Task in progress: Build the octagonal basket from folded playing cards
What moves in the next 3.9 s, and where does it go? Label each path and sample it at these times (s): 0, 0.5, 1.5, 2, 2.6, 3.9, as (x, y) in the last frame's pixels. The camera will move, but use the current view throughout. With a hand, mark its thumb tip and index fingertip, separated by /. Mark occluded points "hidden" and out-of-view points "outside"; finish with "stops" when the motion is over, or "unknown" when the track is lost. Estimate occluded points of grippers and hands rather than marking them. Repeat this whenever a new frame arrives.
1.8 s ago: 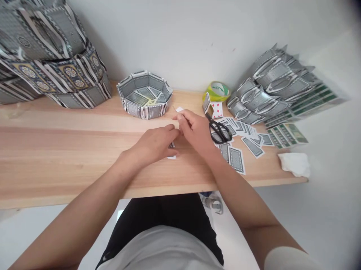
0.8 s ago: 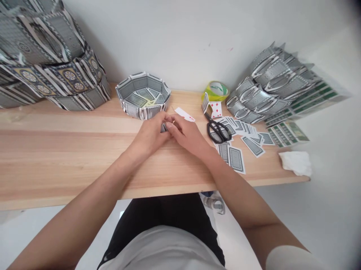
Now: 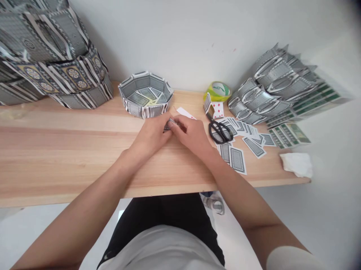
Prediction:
folded grey-backed playing card: (168, 125) (170, 126) (172, 131) stops
left hand: (170, 129)/(172, 128) (170, 129)/(171, 130) (167, 136)/(167, 136) stops
right hand: (169, 123)/(169, 126) (170, 124)/(170, 128) (168, 131)/(172, 137) (169, 131)/(171, 135) (168, 132)/(172, 136) (167, 133)/(171, 137)

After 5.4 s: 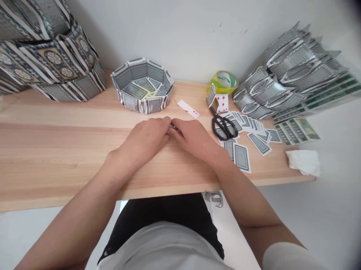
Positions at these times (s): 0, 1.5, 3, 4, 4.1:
folded grey-backed playing card: (173, 127) (172, 117) (175, 113) (174, 110) (175, 109)
left hand: (166, 134)/(166, 134) (168, 124)/(168, 131) (171, 118)/(171, 125) (166, 114)/(176, 103) (167, 116)/(176, 103)
right hand: (168, 129)/(171, 134) (172, 117)/(183, 131) (174, 112)/(181, 127) (177, 108)/(173, 120) (180, 105)/(176, 120)

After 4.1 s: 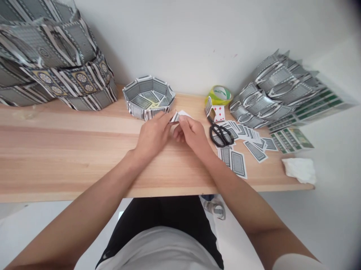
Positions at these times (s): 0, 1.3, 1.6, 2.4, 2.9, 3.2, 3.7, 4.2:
folded grey-backed playing card: (175, 118) (167, 129) (167, 127) (167, 130) (167, 130) (167, 129) (163, 127) (163, 129)
left hand: (168, 123)/(177, 112) (176, 112)/(174, 132) (172, 111)/(165, 129) (175, 113)/(174, 132) (176, 113)/(174, 133) (174, 113)/(173, 133) (172, 115)/(168, 129) (173, 113)/(168, 129)
right hand: (180, 115)/(176, 127) (172, 121)/(176, 136) (172, 120)/(175, 136) (168, 123)/(173, 136) (170, 123)/(174, 136) (171, 120)/(176, 135) (168, 124)/(172, 135) (167, 124)/(173, 137)

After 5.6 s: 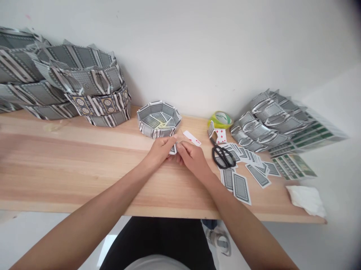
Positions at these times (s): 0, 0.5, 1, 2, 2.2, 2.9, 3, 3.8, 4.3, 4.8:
left hand: (180, 136)/(176, 152) (181, 138)/(178, 153) (181, 140)/(178, 154) (179, 140)/(174, 154) (179, 140)/(174, 153) (178, 139)/(173, 153) (178, 139)/(172, 153) (176, 141)/(171, 153) (177, 140)/(171, 153) (177, 143)/(172, 153)

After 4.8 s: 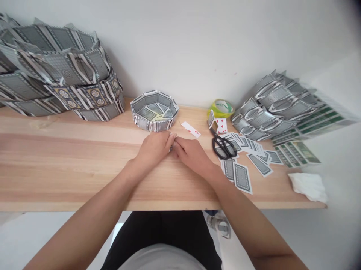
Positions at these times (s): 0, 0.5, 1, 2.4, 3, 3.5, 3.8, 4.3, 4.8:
left hand: (174, 135)/(169, 146) (175, 138)/(168, 148) (176, 133)/(171, 146) (180, 131)/(177, 147) (180, 128)/(177, 146) (179, 128)/(174, 145) (180, 131)/(174, 146) (180, 130)/(174, 146) (177, 133)/(171, 146)
right hand: (175, 144)/(175, 153) (175, 146)/(173, 151) (176, 143)/(175, 149) (175, 137)/(177, 152) (177, 135)/(179, 151) (175, 136)/(178, 151) (174, 139)/(176, 153) stops

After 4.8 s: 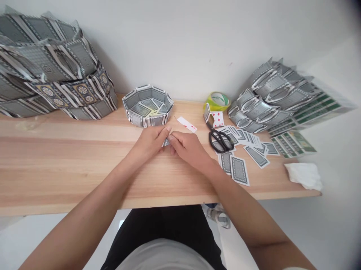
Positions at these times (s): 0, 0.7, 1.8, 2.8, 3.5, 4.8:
right hand: (170, 136)/(173, 150) (170, 140)/(173, 151) (170, 143)/(168, 150) (169, 144)/(168, 147) stops

